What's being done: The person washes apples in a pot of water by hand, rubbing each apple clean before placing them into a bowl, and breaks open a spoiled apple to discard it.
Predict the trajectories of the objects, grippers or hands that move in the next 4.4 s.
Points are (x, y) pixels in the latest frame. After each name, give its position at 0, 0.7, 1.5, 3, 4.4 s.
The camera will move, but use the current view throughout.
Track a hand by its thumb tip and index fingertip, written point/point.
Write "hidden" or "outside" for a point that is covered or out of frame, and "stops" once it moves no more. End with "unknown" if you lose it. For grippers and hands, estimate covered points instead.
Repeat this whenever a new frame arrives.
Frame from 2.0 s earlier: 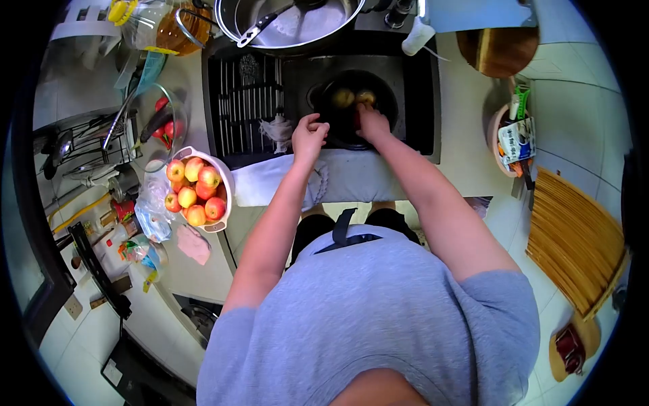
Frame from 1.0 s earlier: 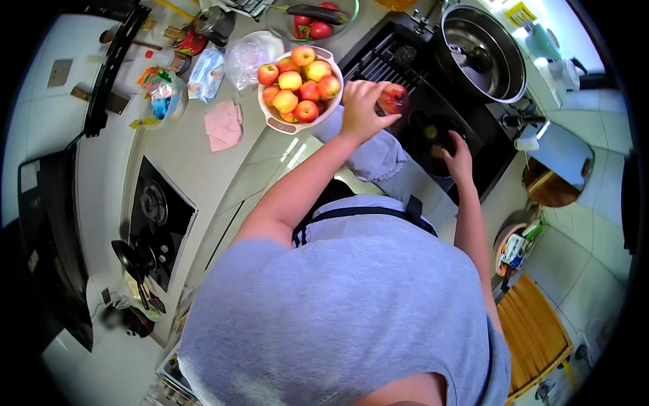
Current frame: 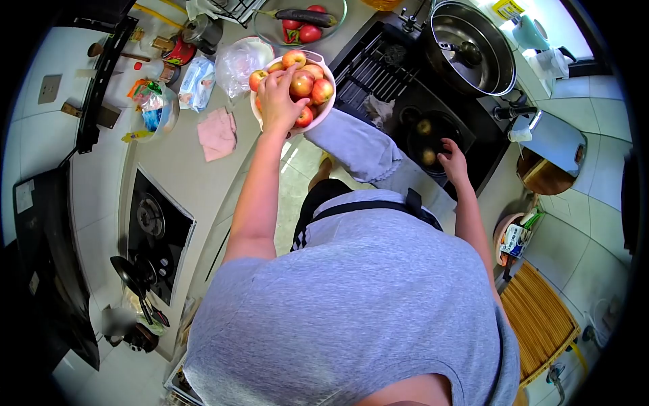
large red-yellow apple with a bruise: (301, 84) (323, 78) (302, 77) (434, 88) (449, 98)
left hand: (306, 102)/(298, 67) (394, 126)/(404, 116) (313, 91)/(293, 67) (428, 113)/(425, 66) (441, 117)/(439, 70)
right hand: (438, 156)/(443, 139) (441, 168)/(452, 156) (420, 129)/(421, 108) (438, 100)/(431, 66) (450, 120)/(456, 76)

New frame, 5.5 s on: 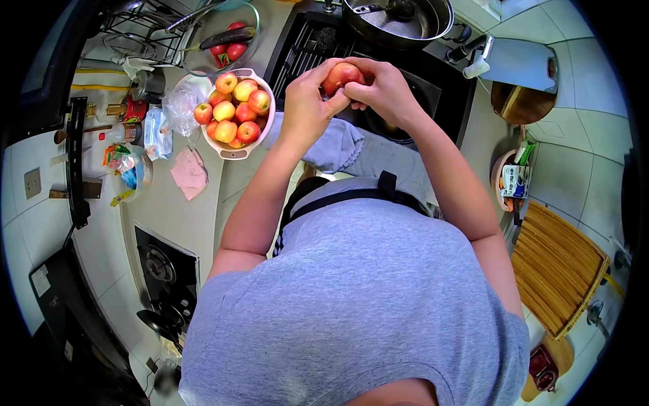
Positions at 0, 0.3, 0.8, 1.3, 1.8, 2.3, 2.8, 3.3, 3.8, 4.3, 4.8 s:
large red-yellow apple with a bruise: (344, 79) (346, 85) (354, 91) (367, 86) (372, 105) (375, 110) (376, 111) (378, 101) (372, 92) (376, 99) (380, 91)
left hand: (355, 91)/(346, 63) (352, 96)/(350, 71) (349, 99)/(350, 77) (355, 73)/(367, 82) (376, 93)/(379, 80) (383, 103)/(384, 86) (384, 103)/(387, 88) (380, 90)/(385, 78) (378, 103)/(365, 84) (377, 115)/(373, 86) (383, 104)/(378, 80)
right hand: (344, 89)/(340, 68) (349, 93)/(343, 74) (360, 98)/(352, 82) (359, 85)/(360, 77) (376, 87)/(366, 91) (382, 93)/(371, 100) (386, 93)/(372, 99) (392, 84)/(376, 86) (382, 88)/(375, 77) (384, 112)/(383, 91) (383, 97)/(389, 85)

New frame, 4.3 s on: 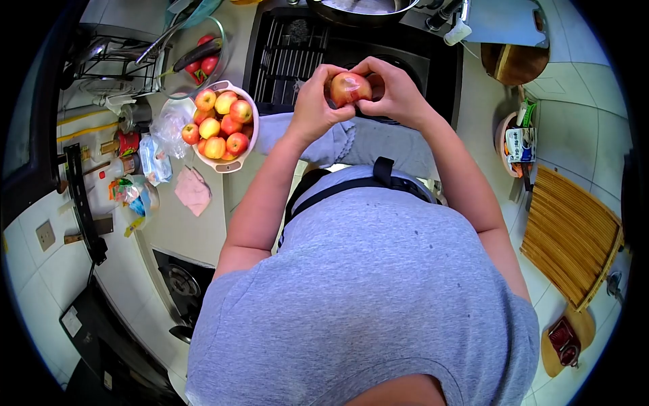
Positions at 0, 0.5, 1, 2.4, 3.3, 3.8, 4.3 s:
large red-yellow apple with a bruise: (350, 89) (352, 79) (353, 83) (359, 75) (392, 78) (456, 101) (496, 198)
left hand: (355, 105)/(345, 76) (358, 93)/(348, 69) (353, 94)/(352, 70) (356, 91)/(351, 65) (384, 90)/(394, 54) (423, 95)/(437, 63) (400, 97)/(411, 91)
right hand: (361, 102)/(356, 79) (357, 85)/(361, 71) (363, 66)/(361, 70) (368, 89)/(362, 66) (423, 70)/(405, 60) (476, 103)/(447, 82) (503, 198)/(500, 195)

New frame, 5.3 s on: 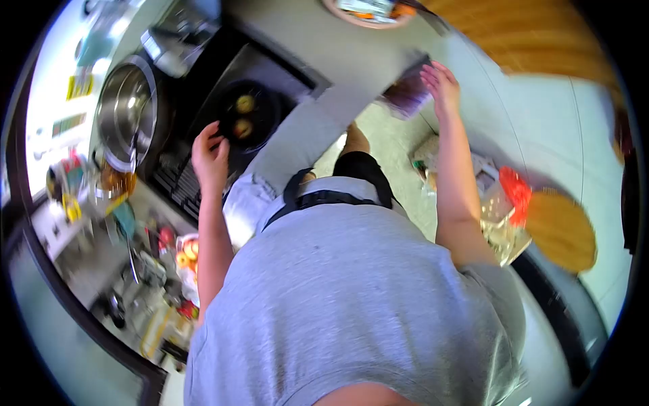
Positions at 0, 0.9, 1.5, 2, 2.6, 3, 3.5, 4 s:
small red-yellow apple: (242, 128) (254, 120) (216, 127) (194, 140) (185, 159) (179, 161) (172, 162) (167, 168)
left hand: (224, 142)/(216, 125) (249, 123)/(246, 122) (221, 132)/(204, 124) (185, 152)/(188, 142) (165, 168)/(174, 155) (159, 181)/(158, 168) (155, 169)/(155, 158) (162, 162)/(153, 161)
right hand: (430, 69)/(429, 63) (255, 120)/(258, 119) (209, 114)/(211, 122) (192, 139)/(189, 133) (180, 142)/(177, 148) (165, 165)/(165, 164) (162, 168)/(168, 161) (162, 135)/(164, 149)

